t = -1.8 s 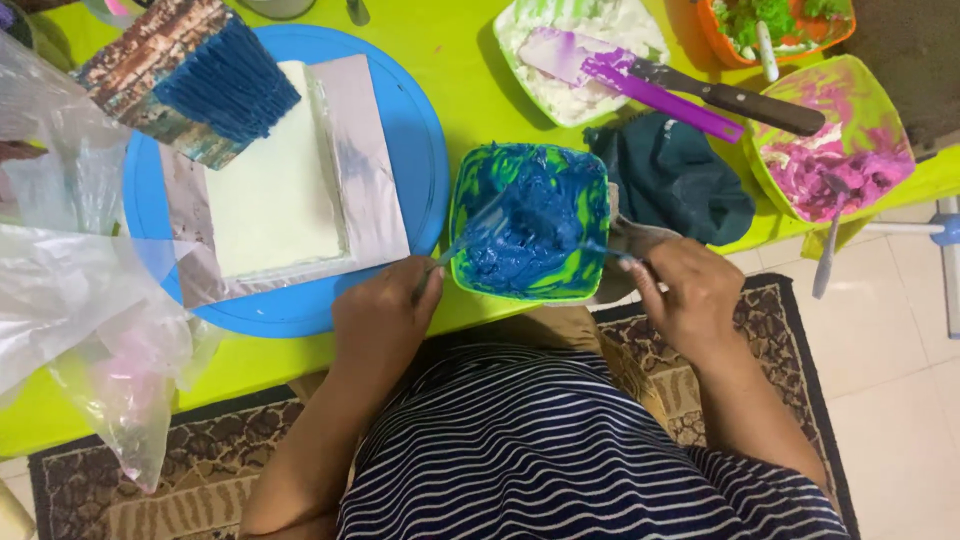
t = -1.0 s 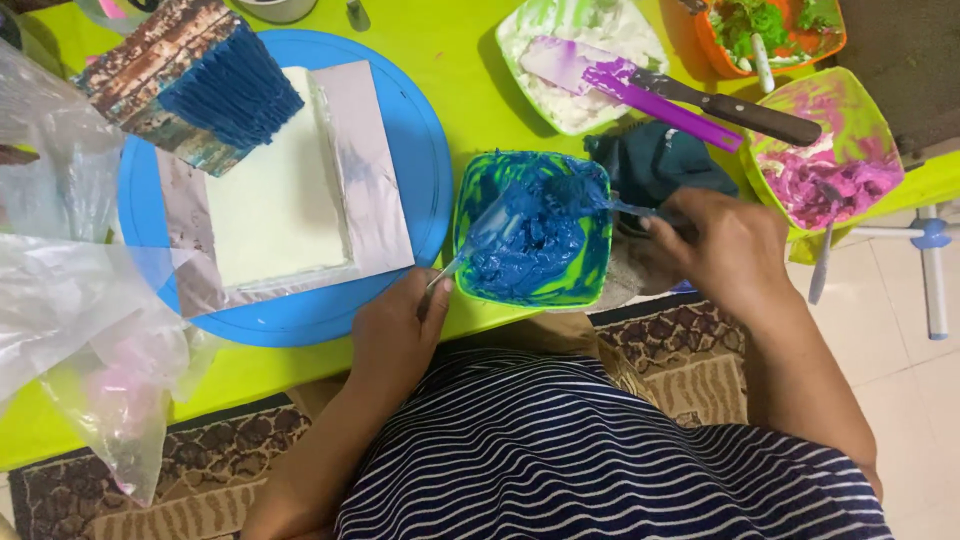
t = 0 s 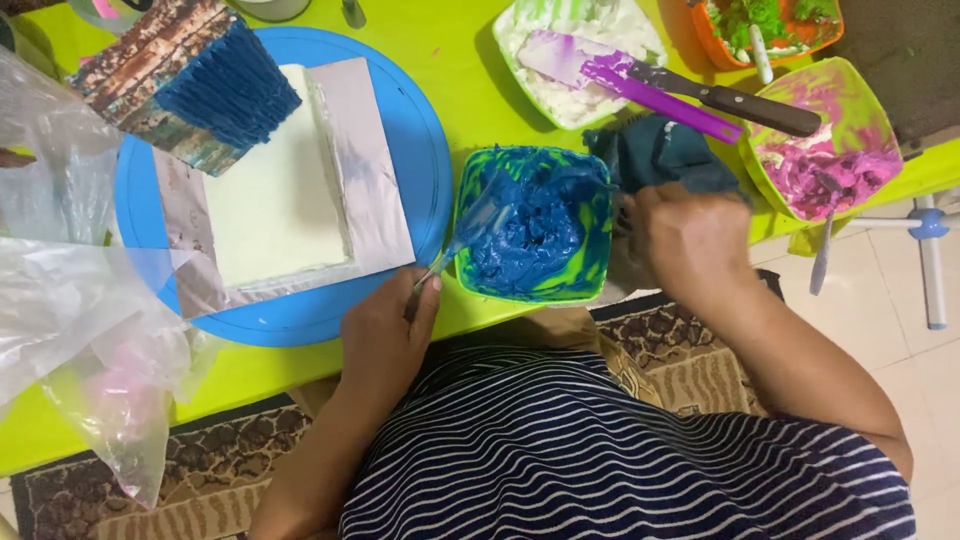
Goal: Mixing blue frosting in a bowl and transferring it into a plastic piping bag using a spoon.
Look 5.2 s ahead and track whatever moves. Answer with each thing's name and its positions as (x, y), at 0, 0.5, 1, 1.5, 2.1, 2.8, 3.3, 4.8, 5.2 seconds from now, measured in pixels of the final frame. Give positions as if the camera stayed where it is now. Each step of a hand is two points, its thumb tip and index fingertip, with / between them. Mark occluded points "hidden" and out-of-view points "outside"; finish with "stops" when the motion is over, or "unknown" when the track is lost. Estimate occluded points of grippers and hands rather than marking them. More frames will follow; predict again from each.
clear plastic spatula: (461, 240) (463, 241) (474, 250) (482, 251) (486, 253) (484, 244) (464, 233) (477, 218) (482, 226)
dark-handled metal spoon: (600, 195) (574, 203) (560, 215) (601, 220) (601, 215) (603, 258) (601, 211) (612, 211) (597, 228)
left hand: (437, 284)/(428, 283) (440, 287)/(435, 286) (470, 296)/(467, 300) (472, 300)/(468, 305) (476, 299)/(470, 299) (471, 301)/(467, 302) (431, 271)/(422, 268) (435, 244)/(420, 248) (449, 248)/(430, 252)
right hand: (626, 220)/(640, 220) (584, 218)/(605, 224) (575, 228)/(581, 228) (638, 272)/(628, 261) (633, 240)/(635, 235) (648, 291)/(648, 281) (629, 234)/(639, 233) (653, 254)/(665, 261) (641, 270)/(640, 261)

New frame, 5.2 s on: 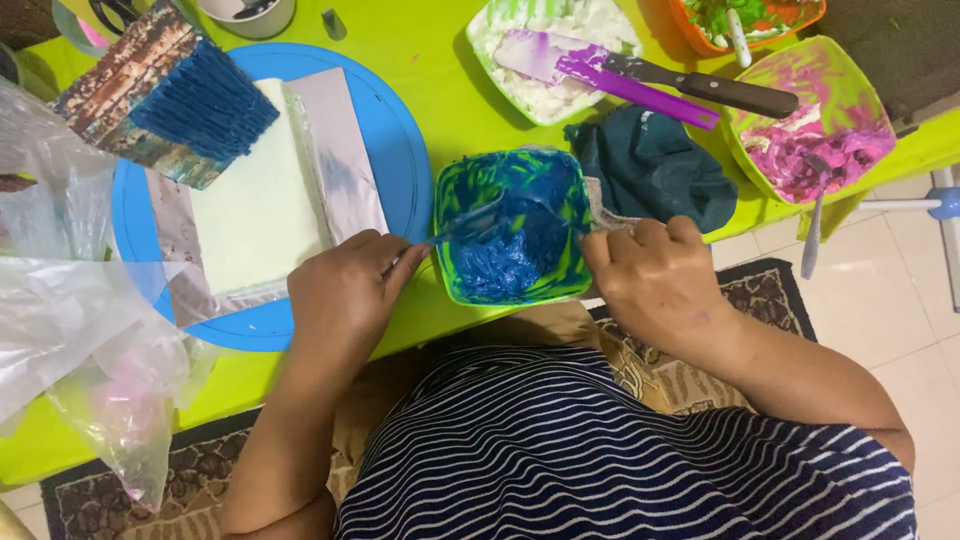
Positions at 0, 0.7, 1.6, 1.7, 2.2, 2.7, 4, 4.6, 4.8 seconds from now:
clear plastic spatula: (454, 229) (453, 223) (453, 224) (453, 219) (481, 200) (488, 198) (464, 180) (425, 162) (425, 162)
dark-handled metal spoon: (569, 225) (562, 222) (557, 235) (546, 245) (557, 238) (573, 225) (570, 232) (593, 232) (593, 232)
left hand: (423, 252)/(406, 258) (424, 251)/(398, 265) (424, 247)/(403, 255) (420, 244)/(402, 251) (446, 239)/(436, 244) (458, 246)/(448, 247) (436, 180)/(429, 186) (438, 271)/(425, 234) (426, 341)/(423, 304)
right hand: (614, 263)/(612, 255) (605, 259)/(606, 258) (601, 268)/(601, 263) (600, 279)/(598, 273) (581, 261)/(597, 268) (593, 248)/(616, 264) (593, 256)/(600, 238) (660, 266)/(662, 266) (600, 300)/(580, 265)

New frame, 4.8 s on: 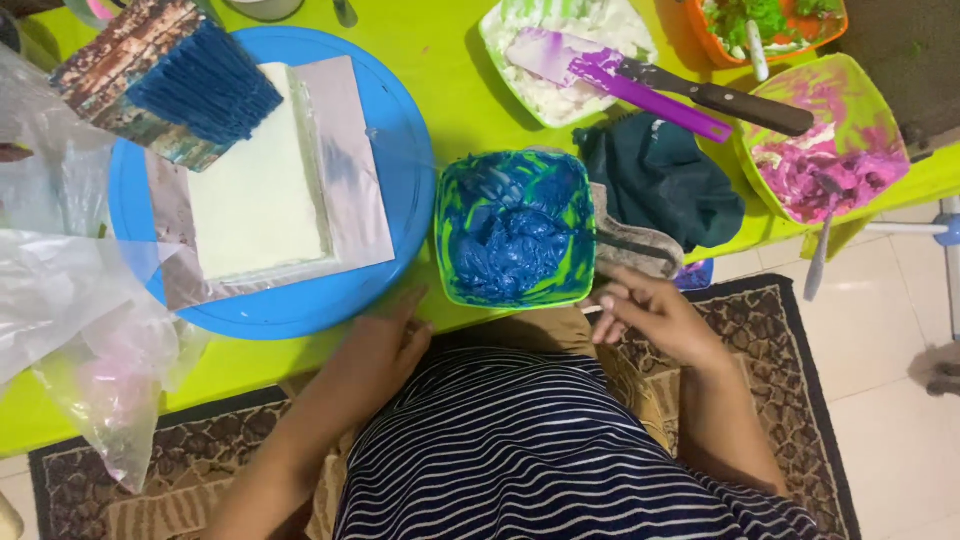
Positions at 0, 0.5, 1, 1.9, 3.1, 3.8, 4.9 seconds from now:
green bowl of blue frosting: (516, 229) (516, 229) (516, 229) (516, 229) (516, 229) (516, 229) (532, 131)
clear plastic spatula: (435, 166) (435, 166) (435, 166) (435, 166) (435, 166) (435, 166) (522, 16)
dark-handled metal spoon: (600, 237) (600, 237) (600, 237) (600, 237) (600, 237) (600, 237) (592, 205)
green bowl of white frosting: (569, 56) (569, 56) (569, 56) (524, 56) (457, 11) outside outside
purple spatula: (626, 89) (626, 89) (626, 89) (579, 107) (498, 46) outside outside
wooden-handled palette knife: (702, 94) (702, 94) (702, 94) (642, 117) hidden hidden outside
left hand: (429, 337)/(428, 299) (457, 323)/(452, 255) (426, 341)/(427, 275) (387, 366)/(405, 293) (406, 332)/(418, 263) (436, 359)/(453, 327) (504, 249)/(515, 218)
right hand: (607, 305)/(589, 269) (602, 282)/(583, 250) (760, 74)/(751, 47) (615, 71)/(602, 67) (518, 69)/(497, 41) (481, 18)/outside (607, 257)/(594, 214)

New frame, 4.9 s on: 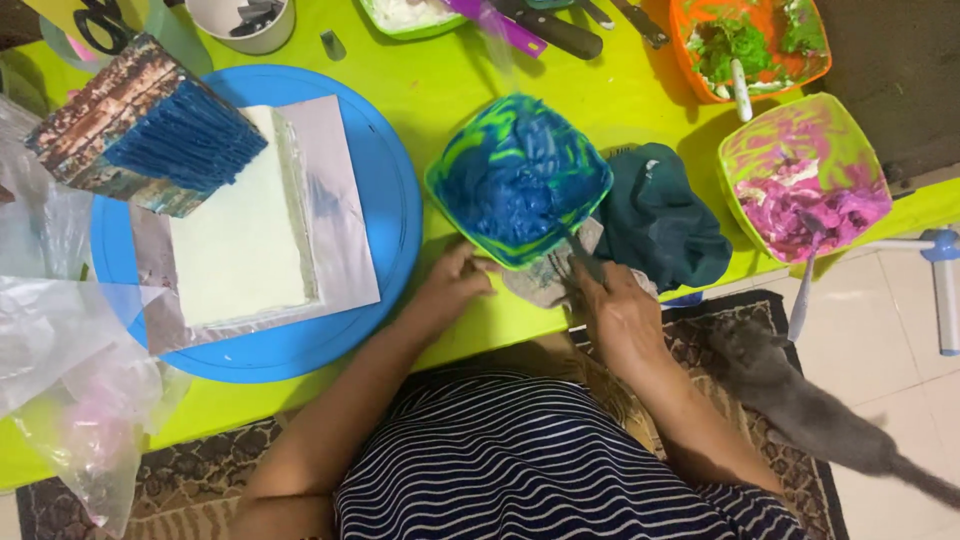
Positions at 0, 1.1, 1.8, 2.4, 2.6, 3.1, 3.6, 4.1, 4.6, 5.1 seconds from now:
green bowl of blue frosting: (519, 181) (496, 187) stops
clear plastic spatula: (509, 83) (520, 110) stops
dark-handled metal spoon: (578, 251) (453, 247) hidden hidden hidden hidden hidden hidden hidden hidden
gray cloth: (555, 276) (496, 294) (491, 295) (494, 296) (497, 306) stops
translucent plastic piping bag: (53, 330) (53, 330) outside outside outside (546, 223) (598, 223) (458, 168) (470, 173) (458, 192)
left hand: (491, 286)/(502, 254) (481, 310)/(479, 304) outside outside outside (542, 357)/(518, 329) (476, 238)/(451, 178) (392, 208)/(422, 175) (309, 210)/(339, 151) (361, 219)/(401, 176)
right hand: (592, 299)/(580, 258) (508, 328)/(493, 307) (519, 321)/(516, 303) (536, 305)/(552, 307) (551, 299)/(562, 299) (564, 285)/(579, 242) (713, 218)/(720, 224) (549, 192)/(563, 147) (577, 178)/(537, 140) (524, 314)/(501, 305)

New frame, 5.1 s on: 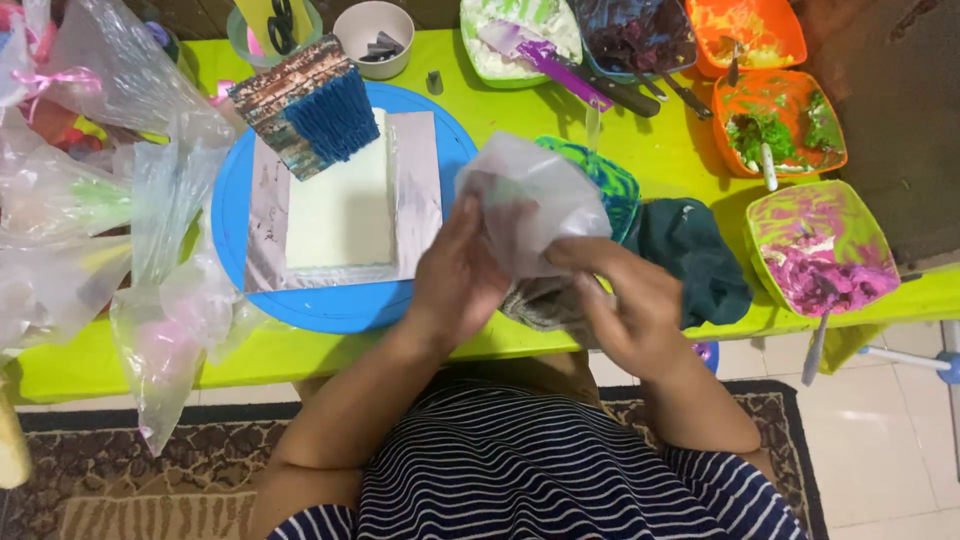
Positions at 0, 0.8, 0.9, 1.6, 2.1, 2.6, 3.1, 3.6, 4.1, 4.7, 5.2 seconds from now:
translucent plastic piping bag: (533, 202) (599, 246) (591, 257) (602, 234) (582, 254) (374, 368) (206, 395) (239, 378) (263, 371) (421, 354) (454, 362)
black-handled scissors: (281, 25) (281, 25) (281, 25) (281, 25) (281, 25) (281, 25) (281, 25) (298, 31) outside (543, 293) (561, 313)
left hand: (467, 200)/(501, 175) (549, 317)/(567, 303) (555, 331)/(567, 315) (546, 326)/(539, 271) (479, 260)/(451, 183) (319, 331)/(331, 323) (133, 316)/(178, 312) (186, 312)/(219, 294) (233, 311)/(247, 285) (434, 308)/(447, 290) (477, 311)/(489, 297)
right hand: (593, 282)/(578, 268) (588, 270)/(588, 226) (589, 265)/(579, 229) (642, 278)/(642, 207) (590, 292)/(587, 241) (515, 390)/(483, 363) outside (345, 39)/(314, 42) outside (560, 341)/(548, 291) (555, 360)/(545, 310)

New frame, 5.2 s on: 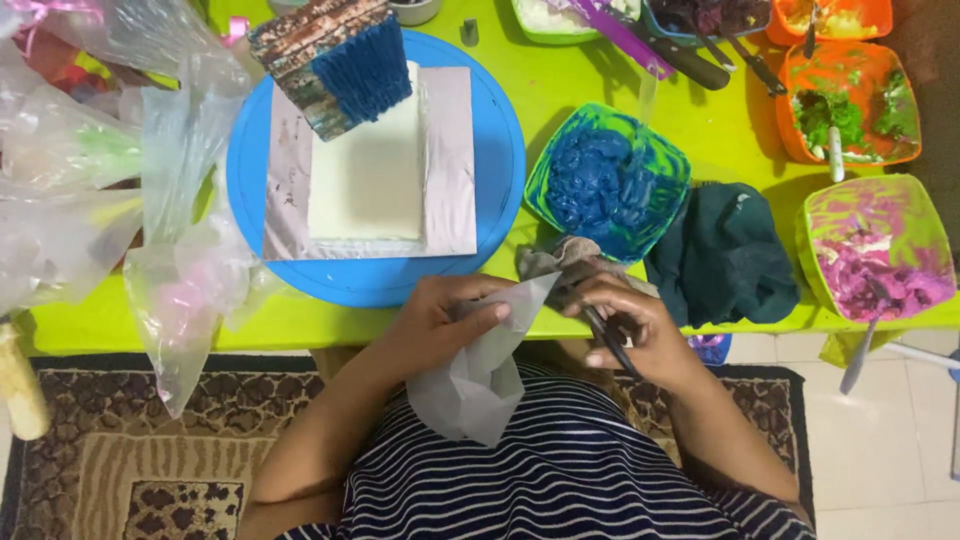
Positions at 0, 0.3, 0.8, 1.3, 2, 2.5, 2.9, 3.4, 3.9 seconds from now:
translucent plastic piping bag: (475, 363) (479, 369) (479, 373) (475, 376) (472, 375) (368, 392) (262, 388) (237, 376) (234, 362)
black-handled scissors: (595, 322) (607, 338) (587, 327) (578, 325) (582, 322) (612, 296) outside outside outside
left hand: (503, 312)/(516, 295) (504, 318)/(521, 302) (508, 322)/(523, 299) (505, 320)/(520, 295) (503, 318)/(519, 293) (375, 317)/(399, 289) (225, 298)/(258, 267) (192, 300)/(223, 279) (192, 292)/(226, 275)
right hand: (581, 366)/(574, 312) (597, 386)/(578, 330) (578, 383)/(569, 325) (577, 379)/(564, 326) (578, 368)/(574, 327) (636, 335)/(614, 289) (664, 17)/outside outside outside

